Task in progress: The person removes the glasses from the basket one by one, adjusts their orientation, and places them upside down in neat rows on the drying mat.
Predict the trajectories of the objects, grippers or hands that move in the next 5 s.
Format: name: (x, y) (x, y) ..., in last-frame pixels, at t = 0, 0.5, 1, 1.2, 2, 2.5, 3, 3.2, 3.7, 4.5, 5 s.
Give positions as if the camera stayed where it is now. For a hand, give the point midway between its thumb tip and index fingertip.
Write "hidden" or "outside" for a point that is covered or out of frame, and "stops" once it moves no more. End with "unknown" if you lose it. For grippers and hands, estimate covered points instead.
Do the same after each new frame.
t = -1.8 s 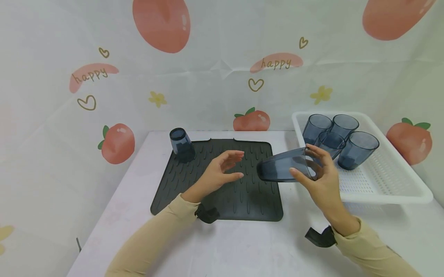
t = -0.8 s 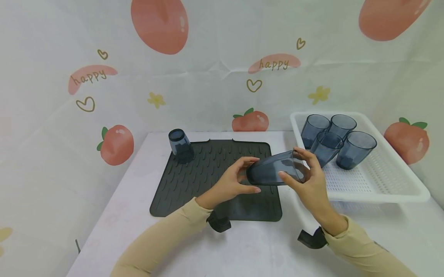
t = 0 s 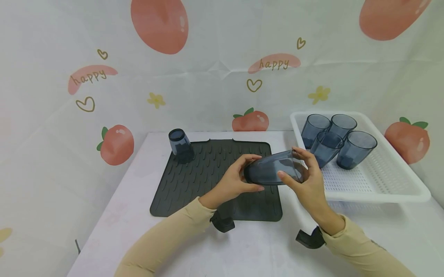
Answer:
blue translucent drinking glass: (275, 168) (272, 169) (270, 170) (268, 171) (259, 175) (249, 168) (240, 161) (234, 155) (220, 144) (217, 135) (218, 140)
left hand: (261, 174) (257, 173) (252, 170) (250, 168) (254, 162) (246, 154) (237, 148) (231, 144) (218, 131) (215, 121) (217, 127)
right hand: (285, 161) (284, 163) (281, 170) (278, 174) (262, 186) (266, 187) (269, 194) (269, 197) (266, 198) stops

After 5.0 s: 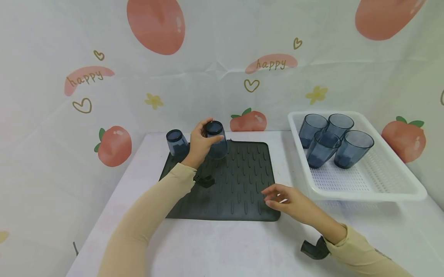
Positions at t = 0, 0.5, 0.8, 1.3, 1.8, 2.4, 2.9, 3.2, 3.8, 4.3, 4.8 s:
right hand: (263, 200) (262, 200) (263, 200) (262, 200) (262, 201) (259, 202) (261, 199) (262, 198) (274, 181) (299, 161) (334, 137)

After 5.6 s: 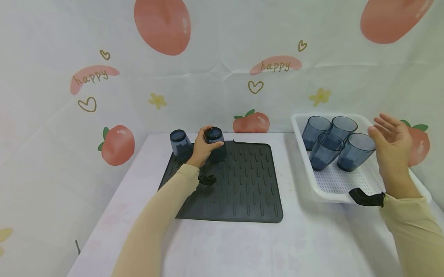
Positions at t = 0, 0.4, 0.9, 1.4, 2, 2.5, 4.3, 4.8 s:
right hand: (376, 120) (375, 120) (365, 122) (363, 127) (362, 133) (360, 134) (358, 138) (357, 146)

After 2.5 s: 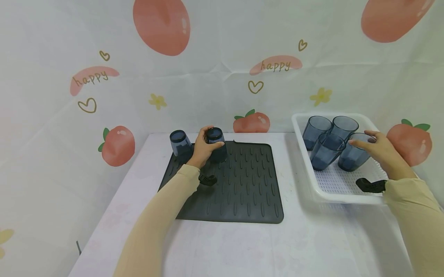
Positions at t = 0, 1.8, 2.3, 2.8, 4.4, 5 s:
blue translucent drinking glass: (356, 152) (356, 153) (356, 158) (356, 167) (346, 145) (325, 147)
left hand: (215, 135) (216, 134) (215, 135) (216, 135) (216, 135) (208, 126)
right hand: (361, 134) (359, 138) (359, 146) (358, 155) (369, 136) (345, 138)

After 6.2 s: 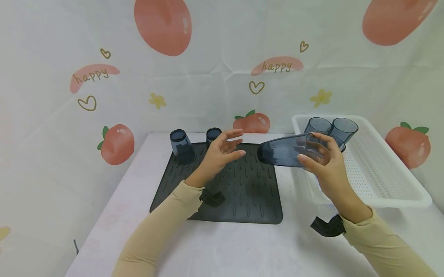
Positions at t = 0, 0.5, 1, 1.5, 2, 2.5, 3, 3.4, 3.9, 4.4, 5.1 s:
blue translucent drinking glass: (290, 151) (282, 154) (278, 156) (275, 156) (267, 156) (262, 154) (248, 151) (243, 142) (244, 136) (245, 136) (249, 143)
left hand: (240, 142) (254, 154) (261, 158) (258, 158) (251, 157) (242, 148) (238, 137) (238, 131) (245, 123) (248, 124) (253, 130)
right hand: (305, 146) (297, 149) (293, 150) (291, 150) (286, 154) (279, 159) (280, 164) (281, 169) stops

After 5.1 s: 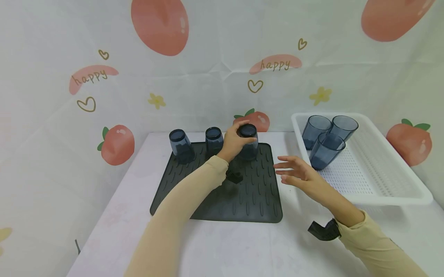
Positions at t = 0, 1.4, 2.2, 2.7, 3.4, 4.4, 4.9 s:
right hand: (277, 169) (274, 168) (273, 169) (276, 165) (294, 152) (331, 128) (337, 123)

